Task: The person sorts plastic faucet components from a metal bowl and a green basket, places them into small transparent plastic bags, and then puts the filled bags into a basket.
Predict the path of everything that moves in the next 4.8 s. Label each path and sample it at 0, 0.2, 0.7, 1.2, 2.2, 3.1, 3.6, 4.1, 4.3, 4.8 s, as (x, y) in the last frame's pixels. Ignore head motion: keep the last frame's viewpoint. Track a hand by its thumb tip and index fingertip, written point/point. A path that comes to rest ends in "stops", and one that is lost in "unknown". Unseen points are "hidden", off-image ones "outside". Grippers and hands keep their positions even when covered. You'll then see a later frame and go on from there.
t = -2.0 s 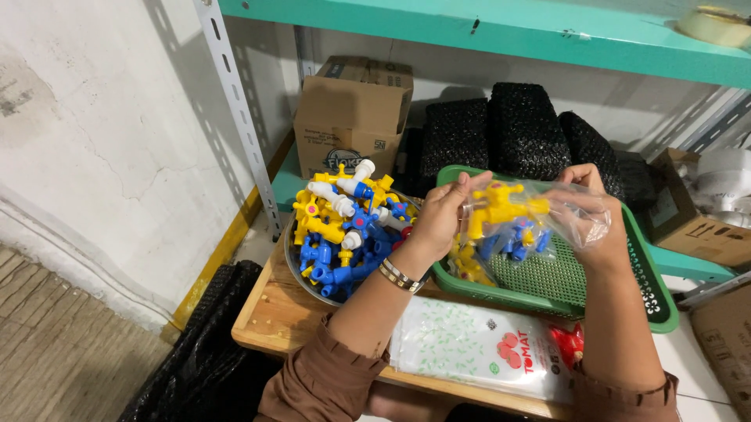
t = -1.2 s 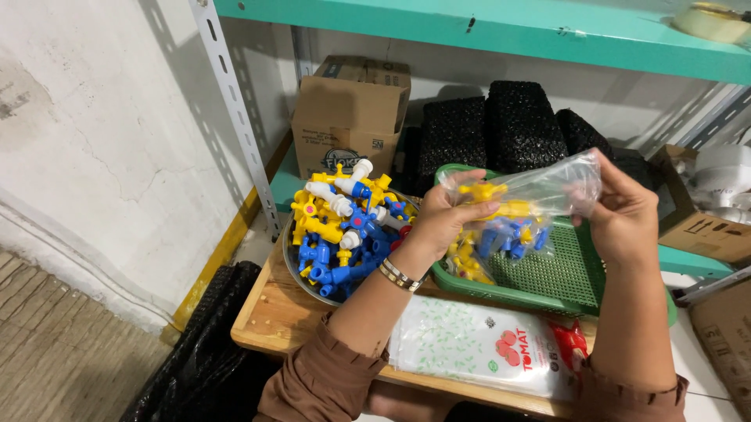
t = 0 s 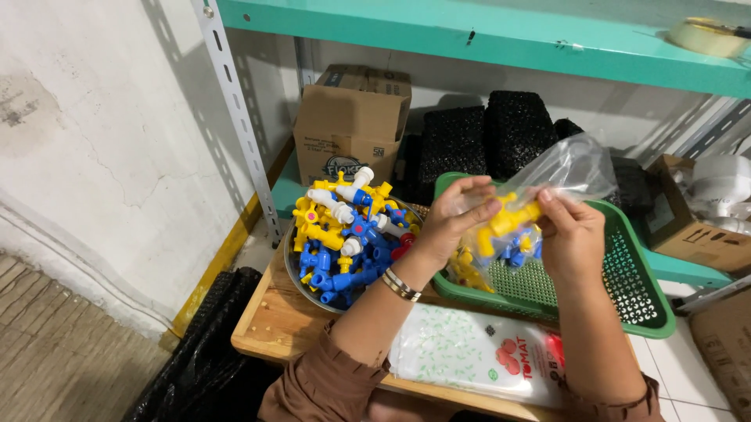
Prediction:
clear plastic bag with a yellow faucet: (534, 202) (517, 217) (494, 219) (501, 220) (483, 221) (476, 233) (484, 239) (497, 221) (498, 223) (500, 233)
left hand: (501, 204)/(490, 178) (506, 211)/(499, 190) (467, 190)/(477, 205) (479, 191)/(477, 205) (458, 186)/(463, 200) (449, 180)/(440, 172) (504, 210)/(474, 185) (507, 244)/(489, 210) (503, 250)/(489, 215) (503, 252)/(490, 187)
right hand: (541, 193)/(537, 195) (520, 208)/(521, 214) (520, 204)/(509, 209) (525, 207)/(528, 197) (512, 200)/(519, 179) (467, 238)/(474, 211) (484, 232)/(487, 210) (507, 218)/(510, 200) (505, 248)/(506, 205) (507, 257)/(501, 225)

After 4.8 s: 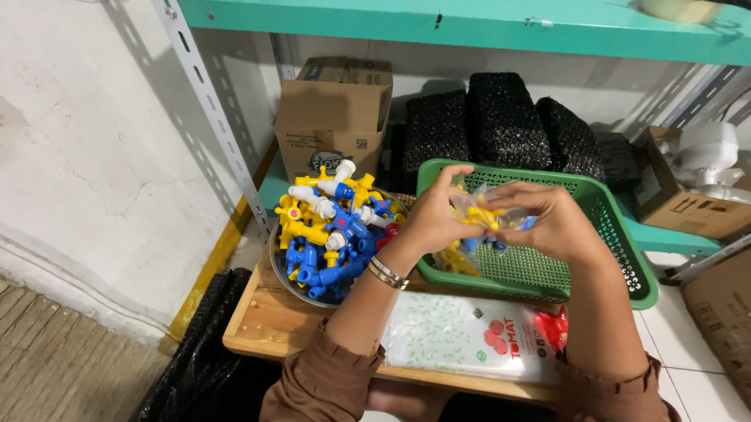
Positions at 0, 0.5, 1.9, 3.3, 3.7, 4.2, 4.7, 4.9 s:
clear plastic bag with a yellow faucet: (483, 216) (525, 180) (543, 228) (542, 225) (530, 225) stops
left hand: (487, 234)/(472, 170) (522, 205)/(515, 112) (523, 224)/(542, 214) (544, 217)/(554, 191) (488, 290)/(485, 288) (407, 318)/(398, 302) (407, 313)/(405, 318) (405, 312)/(401, 321)
right hand: (492, 239)/(483, 207) (532, 207)/(501, 159) (535, 198)/(550, 207) (566, 189)/(569, 187) (522, 298)/(517, 286) (419, 336)/(417, 308) (415, 332)/(416, 312) (416, 322)/(412, 307)

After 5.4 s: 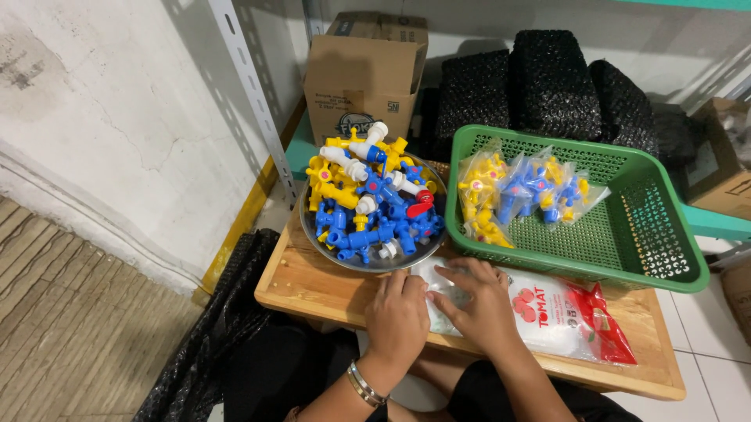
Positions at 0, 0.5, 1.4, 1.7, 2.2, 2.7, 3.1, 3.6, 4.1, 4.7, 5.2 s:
small clear plastic bag: hidden (423, 281) (448, 177) (479, 209) (504, 212) (508, 207) (537, 228) (519, 239) (511, 222) (505, 226) (491, 227)
left hand: (421, 290)/(422, 288) (408, 262)/(414, 261) (446, 170)/(441, 169) (526, 162)/(525, 145) (525, 151)/(521, 157) (505, 168)/(507, 157) (527, 176)/(527, 181) (520, 161)/(515, 177) (508, 160)/(502, 164) (502, 165)/(496, 141) (495, 165)/(493, 164)
right hand: (430, 296)/(435, 271) (434, 295)/(435, 273) (444, 288)/(443, 273) (550, 211)/(562, 170) (537, 177)/(540, 153) (527, 170)/(530, 154) (555, 177)/(558, 188) (565, 170)/(563, 176) (548, 159)/(547, 163) (544, 173)/(558, 147) (540, 173)/(551, 154)

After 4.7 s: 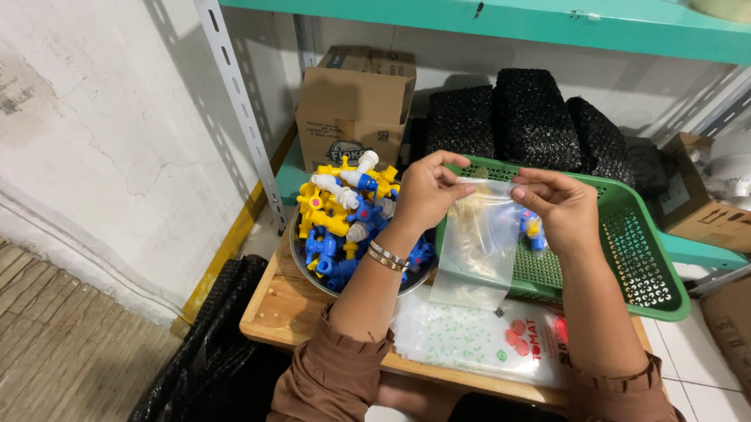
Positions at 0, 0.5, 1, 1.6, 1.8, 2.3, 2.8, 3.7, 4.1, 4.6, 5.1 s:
small clear plastic bag: (479, 243) (466, 244) (411, 218) (340, 264) (332, 271) (343, 263) (348, 254) (473, 229) (481, 230) stops
yellow plastic faucet: (330, 224) (330, 224) (330, 224) (330, 224) (330, 224) (321, 225) (338, 242) (522, 157) (527, 144) (531, 146) (540, 140)
left hand: (475, 187)/(468, 165) (468, 186)/(467, 186) (396, 165)/(405, 159) (313, 214)/(317, 214) (303, 223)/(312, 222) (305, 215)/(319, 223) (331, 203)/(339, 207) (487, 174)/(495, 150) (489, 184)/(487, 183) (493, 175)/(484, 180) (497, 174)/(498, 177)
right hand: (512, 194)/(524, 171) (509, 194)/(518, 177) (456, 203)/(456, 185) (382, 206)/(375, 196) (350, 214)/(347, 206) (334, 232)/(329, 213) (354, 210)/(356, 198) (549, 153)/(547, 156) (559, 152)/(557, 148) (563, 152)/(562, 150) (572, 150)/(571, 148)

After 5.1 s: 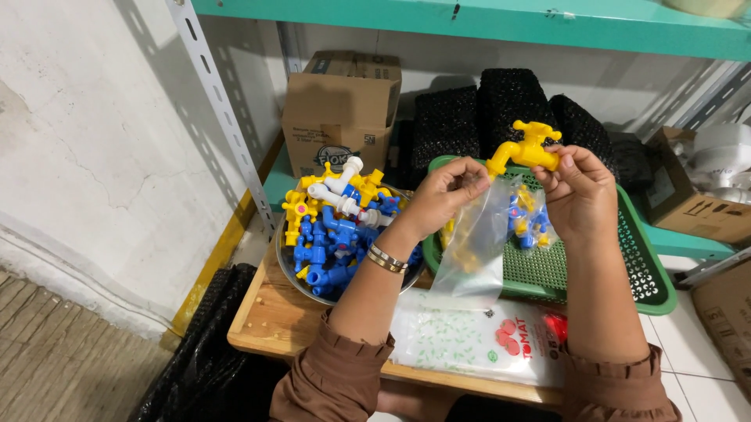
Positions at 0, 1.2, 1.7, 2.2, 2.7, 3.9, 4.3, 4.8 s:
small clear plastic bag: (473, 243) (493, 260) (489, 257) (506, 261) (482, 246) (500, 222) (481, 210) (468, 218)
yellow plastic faucet: (528, 150) (511, 214) (505, 216) (510, 218) (483, 246) (507, 223) (481, 222) (463, 229)
left hand: (487, 184)/(488, 186) (499, 198)/(501, 197) (493, 186)/(498, 190) (496, 188)/(494, 194) (495, 185)/(494, 195) (508, 205)/(490, 186) (475, 174)/(478, 172) (469, 164)/(476, 163)
right hand: (560, 157)/(559, 155) (531, 175)/(522, 169) (533, 183)/(524, 176) (542, 189)/(537, 183) (503, 219)/(500, 199) (528, 168)/(524, 176) (501, 197)/(520, 173) (471, 206)/(484, 193)

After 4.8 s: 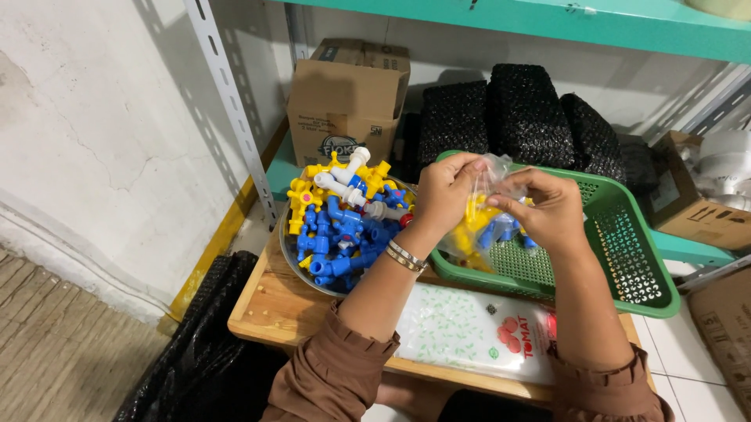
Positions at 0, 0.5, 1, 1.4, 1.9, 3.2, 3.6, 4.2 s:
small clear plastic bag: (479, 213) (488, 205) (505, 207) (517, 211) (514, 210) (511, 176) stops
yellow plastic faucet: (474, 225) (483, 220) (484, 225) (487, 229) (485, 228) (501, 202) (495, 198) (500, 195)
left hand: (483, 159)/(489, 159) (529, 219)/(500, 185) (500, 226)/(499, 199) (499, 234)/(499, 201) (503, 236)/(494, 203) (475, 161)/(477, 153) (495, 175)/(484, 176) (493, 164)/(480, 171)
right hand: (483, 202)/(498, 189) (498, 185)/(507, 179) (547, 166)/(554, 172) (582, 161)/(565, 170) (544, 160)/(542, 163) (522, 167)/(539, 163) (522, 165)/(533, 156) (530, 163)/(546, 152)

